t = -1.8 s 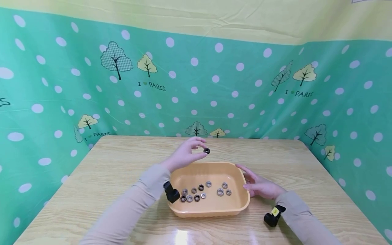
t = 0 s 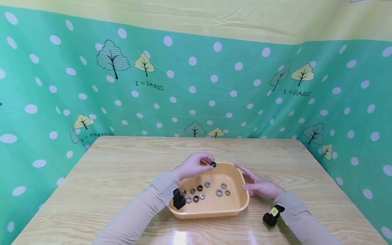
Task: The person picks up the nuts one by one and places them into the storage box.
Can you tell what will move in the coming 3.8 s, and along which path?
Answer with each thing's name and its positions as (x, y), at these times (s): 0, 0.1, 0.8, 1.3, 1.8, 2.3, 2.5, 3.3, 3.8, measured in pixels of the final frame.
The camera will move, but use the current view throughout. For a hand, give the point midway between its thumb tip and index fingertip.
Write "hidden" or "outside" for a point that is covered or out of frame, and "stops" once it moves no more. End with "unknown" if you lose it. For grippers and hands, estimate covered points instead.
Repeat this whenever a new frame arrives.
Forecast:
black hex nut: (213, 164) (213, 165) (213, 183) (212, 188) (211, 193) stops
left hand: (212, 167) (212, 168) (211, 187) (209, 192) (208, 195) (209, 195) (209, 196) (211, 190) (214, 177)

